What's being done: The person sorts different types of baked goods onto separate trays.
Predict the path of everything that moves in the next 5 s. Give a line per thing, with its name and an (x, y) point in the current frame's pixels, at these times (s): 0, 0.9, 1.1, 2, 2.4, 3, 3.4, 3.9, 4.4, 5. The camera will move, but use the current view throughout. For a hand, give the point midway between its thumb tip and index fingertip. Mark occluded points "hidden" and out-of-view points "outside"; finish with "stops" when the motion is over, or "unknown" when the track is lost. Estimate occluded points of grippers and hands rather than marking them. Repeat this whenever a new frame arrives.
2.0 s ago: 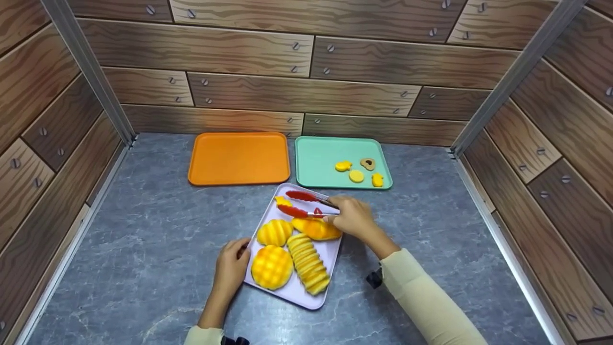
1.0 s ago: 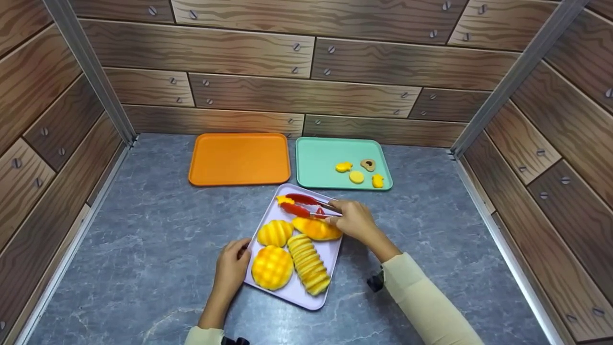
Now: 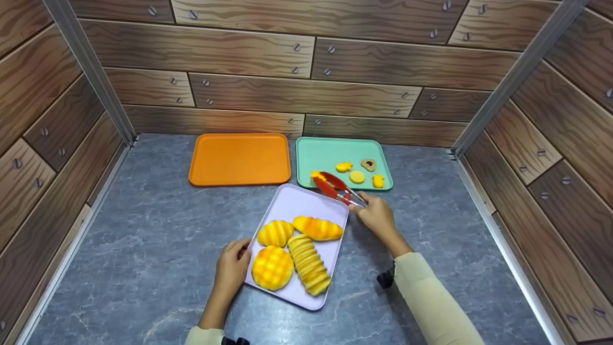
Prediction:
red-tipped metal tongs: (338, 191) (354, 192) (355, 196) (357, 233) (352, 237) (352, 235) (344, 221) (325, 193) (306, 176) (292, 166)
small yellow fish-shaped cookie: (318, 176) (336, 175) stops
orange-yellow croissant: (317, 228) (317, 228) (317, 228) (317, 228) (317, 228) (317, 224) (312, 207) (300, 177) (286, 161) (274, 154)
right hand: (361, 203) (375, 206) (376, 211) (382, 241) (379, 243) (377, 243) (369, 232) (350, 209) (330, 191) (312, 185)

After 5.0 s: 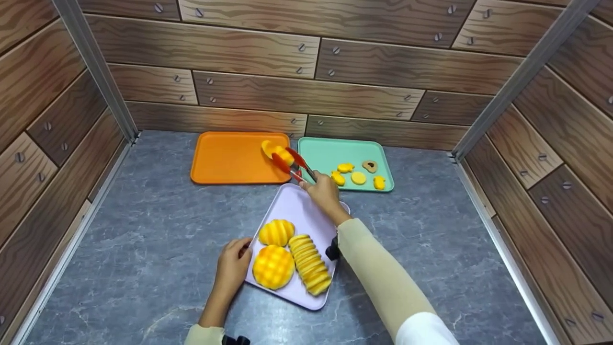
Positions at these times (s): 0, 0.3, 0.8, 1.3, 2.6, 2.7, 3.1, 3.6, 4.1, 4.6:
red-tipped metal tongs: (294, 166) (290, 165) (289, 160) (286, 162) (318, 211) (316, 215) (309, 230) (309, 229) (318, 213) (328, 213)
small striped oval bread roll: (276, 232) (276, 232) (276, 232) (276, 232) (276, 232) (276, 232) (276, 232) (276, 230) (287, 209) (296, 206)
right hand: (314, 186) (310, 183) (308, 177) (308, 178) (342, 222) (342, 226) (334, 234) (333, 233) (342, 223) (352, 224)

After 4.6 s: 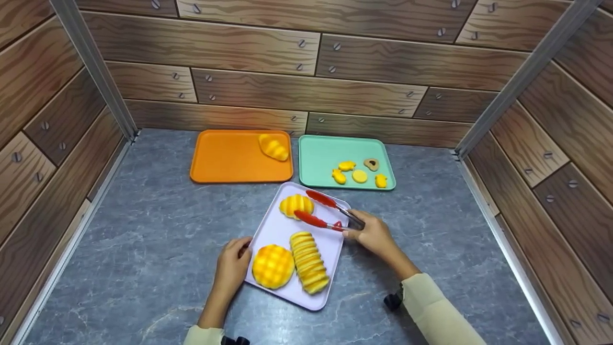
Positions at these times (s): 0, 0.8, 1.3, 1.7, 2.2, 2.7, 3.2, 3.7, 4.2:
red-tipped metal tongs: (329, 212) (326, 211) (312, 201) (289, 189) (259, 185) (251, 173) (241, 177) (234, 179) (239, 183)
small striped oval bread roll: (296, 205) (293, 199) (280, 186) (261, 174) (231, 171) (224, 159) (218, 167) (213, 170) (212, 170)
right hand: (353, 223) (351, 222) (336, 212) (314, 201) (284, 197) (275, 188) (266, 192) (260, 194) (265, 193)

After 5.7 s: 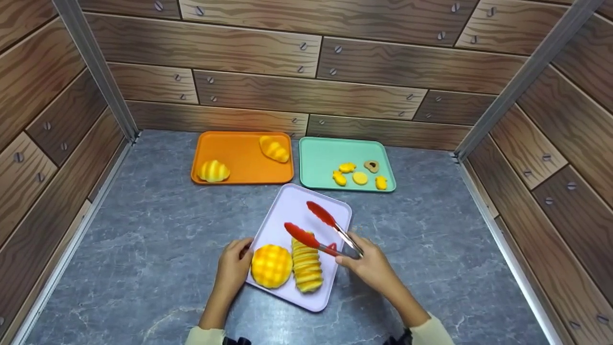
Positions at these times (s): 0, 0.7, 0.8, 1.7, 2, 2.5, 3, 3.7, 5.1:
red-tipped metal tongs: (324, 232) (329, 256) (329, 256) (331, 239) (329, 243) (329, 242) (326, 238) (324, 234) (281, 167)
long ridged bread loaf: (306, 263) (306, 262) (306, 262) (309, 241) (309, 241) (308, 241) (305, 240) (302, 235) (262, 170)
right hand: (349, 246) (353, 268) (353, 268) (353, 252) (352, 258) (352, 257) (347, 253) (344, 249) (297, 186)

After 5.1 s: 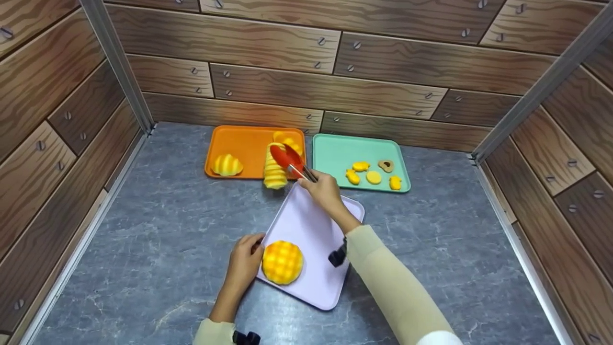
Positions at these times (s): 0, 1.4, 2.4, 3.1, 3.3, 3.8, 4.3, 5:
red-tipped metal tongs: (294, 164) (271, 156) (276, 155) (297, 188) (305, 198) (328, 225) (327, 254) (318, 271)
long ridged bread loaf: (276, 166) (254, 157) stops
right hand: (310, 183) (286, 173) (295, 171) (321, 207) (328, 219) (350, 242) (353, 268) (343, 283)

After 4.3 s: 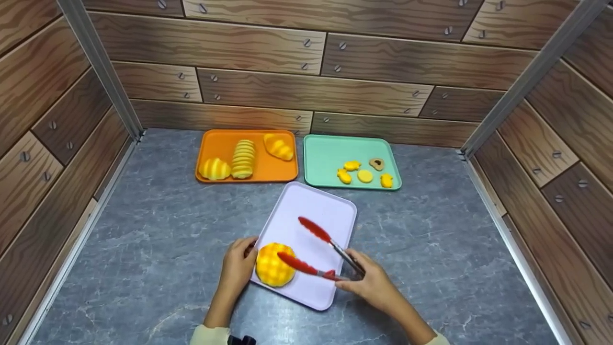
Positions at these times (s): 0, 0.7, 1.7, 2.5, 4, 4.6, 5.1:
red-tipped metal tongs: (321, 254) (313, 272) (312, 272) (324, 248) (316, 213) (296, 185) (289, 176)
round crosshatched bun: (276, 265) (276, 265) (277, 262) (292, 231) (291, 196) (278, 171) (275, 166)
right hand: (347, 267) (337, 282) (338, 283) (348, 262) (341, 229) (320, 198) (312, 193)

